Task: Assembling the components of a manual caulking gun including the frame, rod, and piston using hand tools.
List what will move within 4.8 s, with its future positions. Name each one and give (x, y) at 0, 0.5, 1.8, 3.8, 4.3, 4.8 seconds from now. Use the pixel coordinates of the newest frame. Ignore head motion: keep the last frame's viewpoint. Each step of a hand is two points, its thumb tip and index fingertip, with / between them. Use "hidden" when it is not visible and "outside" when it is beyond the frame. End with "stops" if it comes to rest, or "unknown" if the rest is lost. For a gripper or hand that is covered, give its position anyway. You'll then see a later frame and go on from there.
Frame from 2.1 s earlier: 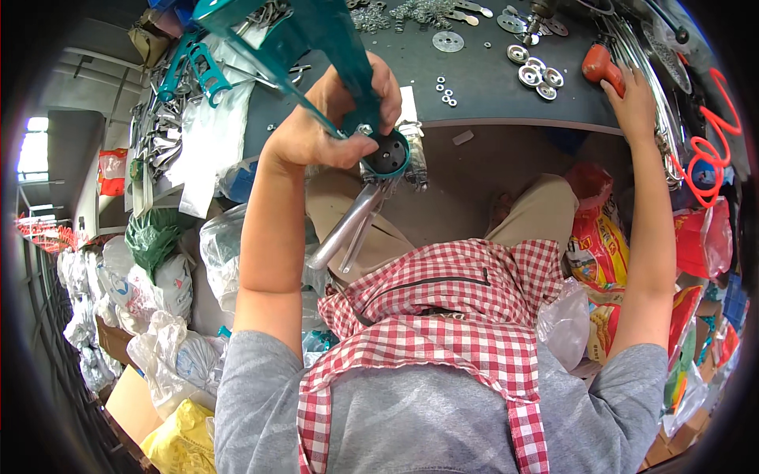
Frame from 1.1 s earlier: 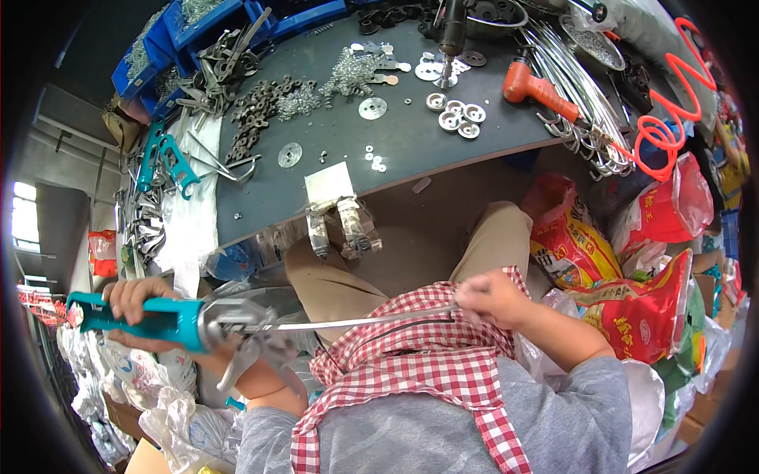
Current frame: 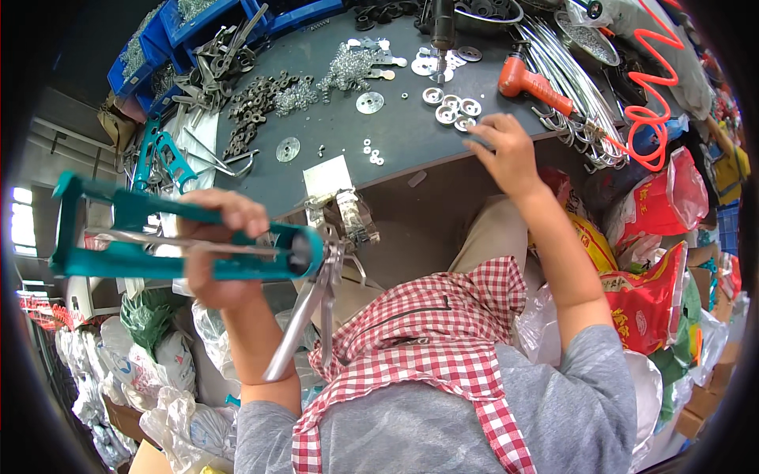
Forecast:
teal caulking gun: (243, 255) (267, 183) (285, 182) (287, 165) (281, 170) (274, 173)
black pneumatic screwdriver: (444, 26) (444, 26) (428, 15) (281, 8) (338, 70) (368, 58)
round metal piston disc: (465, 123) (461, 106) (257, 146) (265, 111) (257, 123) (247, 132)
left hand: (199, 253)/(211, 199) (290, 199)/(282, 164) (310, 196)/(304, 163) (308, 191)/(306, 153) (307, 196)/(307, 162) (305, 200)/(302, 162)
right hand: (466, 145)/(466, 132) (470, 117)/(469, 110) outside/(421, 5) unknown

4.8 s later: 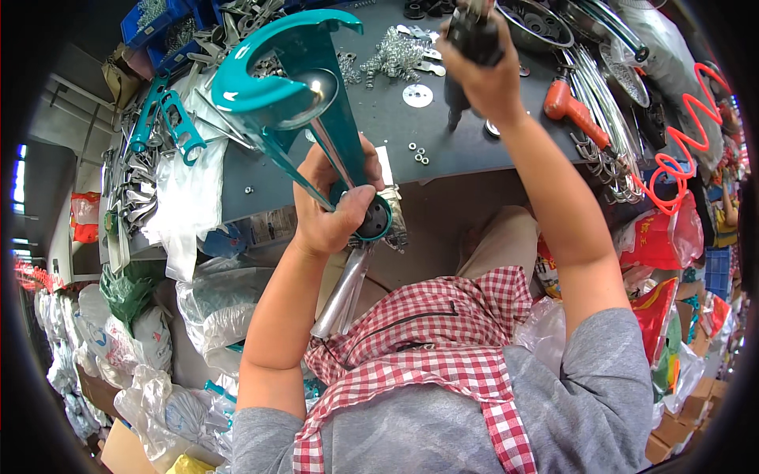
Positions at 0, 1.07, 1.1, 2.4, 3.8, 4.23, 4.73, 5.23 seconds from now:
teal caulking gun: (332, 154) (147, 470) (137, 471) (346, 278) (299, 305) (312, 264) (213, 368) outside
black pneumatic screwdriver: (468, 53) (499, 36) stops
round metal piston disc: (308, 97) (105, 354) (111, 355) hidden (440, 356) (413, 359) hidden hidden
clear plastic sleeve bag: hidden hidden hidden (211, 268) (272, 193) (378, 144) (234, 281) (230, 459)
left hand: (368, 193)/(366, 148) (162, 341)/(162, 301) (170, 330)/(172, 286) (292, 311)/(303, 296) (363, 320)/(379, 311) (360, 305)/(353, 299) (304, 325)/(291, 303) (236, 456)/(242, 464)
right hand: (438, 47)/(458, 15) (413, 219)/(373, 205) (405, 219)/(378, 202) (386, 318)/(352, 258) (315, 276)/(318, 230) (315, 229)/(318, 170) (287, 341)/(256, 315) (399, 276)/(380, 256)

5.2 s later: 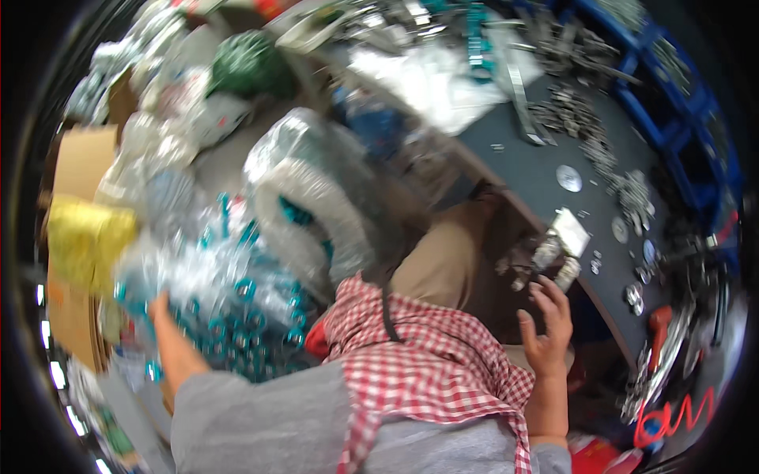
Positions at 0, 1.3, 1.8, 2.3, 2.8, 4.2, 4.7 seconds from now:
clear plastic sleeve bag: (160, 267) (155, 283) hidden hidden hidden hidden hidden
metal trigger handle assembly: hidden hidden hidden (476, 240) (386, 199) (468, 209) (468, 219)
left hand: (169, 271)/(163, 280) (150, 310)/(147, 312) (199, 197)/(188, 186) (469, 249)/(472, 231) (379, 201)/(376, 200) (440, 221)/(456, 203) (452, 231)/(462, 208)
right hand: (523, 312)/(535, 290) (593, 67)/(594, 62) (662, 152)/(653, 132) (576, 275)/(570, 263) (600, 218)/(600, 210) (587, 182)/(594, 185) (584, 181)/(592, 172)

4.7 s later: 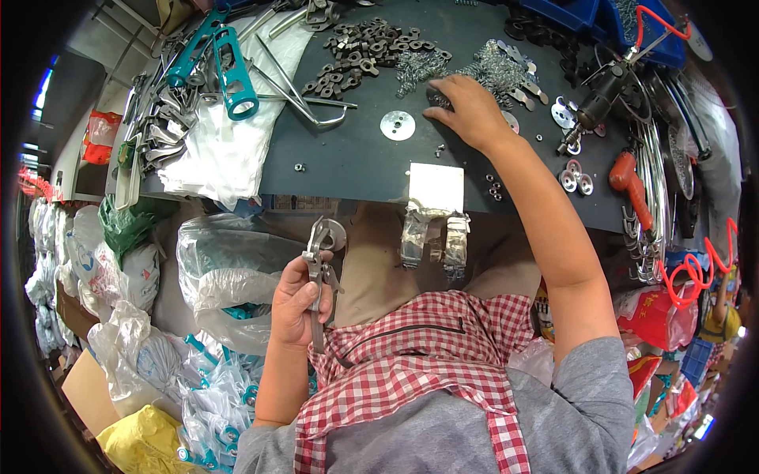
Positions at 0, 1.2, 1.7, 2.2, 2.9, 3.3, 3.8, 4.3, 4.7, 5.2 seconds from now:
metal trigger handle assembly: (320, 261) (381, 121) (382, 148) (392, 81) (428, 112) (425, 158) (373, 199) (389, 189) (380, 192) (333, 229)
small coil spring: hidden (433, 183) (432, 196) (433, 174) (451, 132) stops
small coil spring: hidden hidden hidden (454, 177) (471, 188) (444, 215) (366, 248) (386, 231) hidden hidden
flat silver release lever: hidden hidden hidden hidden hidden hidden (524, 89) (463, 266) (401, 272) (332, 239)
left hand: (310, 287)/(310, 254) (416, 197)/(392, 137) (412, 204)/(411, 174) (397, 128)/(412, 92) (428, 159)/(426, 127) (432, 220)/(424, 193) (359, 248)/(363, 213) (374, 232)/(386, 207) (376, 242)/(387, 209) (342, 260)/(333, 213)
right hand: (431, 106)/(435, 89) (451, 175)/(439, 194) (448, 184)/(434, 204) (453, 184)/(453, 192) (472, 196)/(472, 192) (453, 226)/(455, 215) (518, 101)/(528, 98) (475, 287)/(490, 283) (422, 317)/(423, 305) (364, 252)/(351, 240)

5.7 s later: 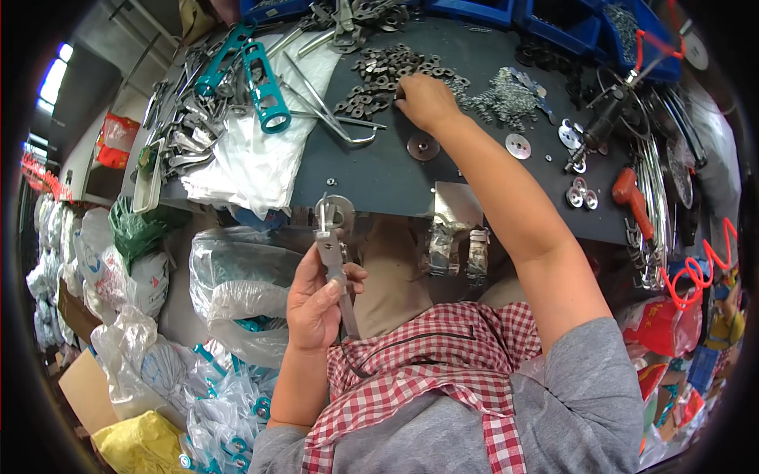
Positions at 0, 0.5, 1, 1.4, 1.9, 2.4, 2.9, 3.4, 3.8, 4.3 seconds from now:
metal trigger handle assembly: (333, 243) (443, 284) (479, 310) (478, 309) (463, 299) (468, 234) (436, 237) (410, 234) (406, 232) (453, 230)
flat silver release lever: (331, 256) (431, 308) (462, 332) (463, 325) (453, 309) (475, 249) hidden hidden hidden hidden
small dark metal drive plate: (400, 95) (454, 272) hidden hidden hidden hidden hidden hidden hidden hidden
hooked steel push rod: hidden hidden hidden (633, 248) (612, 302) (511, 297) (480, 279) (476, 303) (458, 292) (468, 292)
long coil spring: hidden hidden hidden hidden hidden hidden hidden hidden (527, 108) (522, 166)
left hand: (337, 288)/(326, 233) (426, 349)/(425, 273) (450, 367)/(462, 307) (459, 354)/(466, 298) (452, 341)/(451, 284) (476, 292)/(442, 216) (431, 283)/(424, 238) (397, 282)/(411, 237) (387, 278)/(409, 239) (412, 278)/(454, 249)
right hand: (400, 101)/(405, 92) (454, 284)/(448, 274) (603, 270)/(599, 263) (626, 253)/(630, 253) (574, 359)/(568, 352) (522, 323)/(524, 306) (498, 308)/(488, 301) (467, 253)/(460, 244) (529, 120)/(533, 112) (529, 192)/(518, 116)

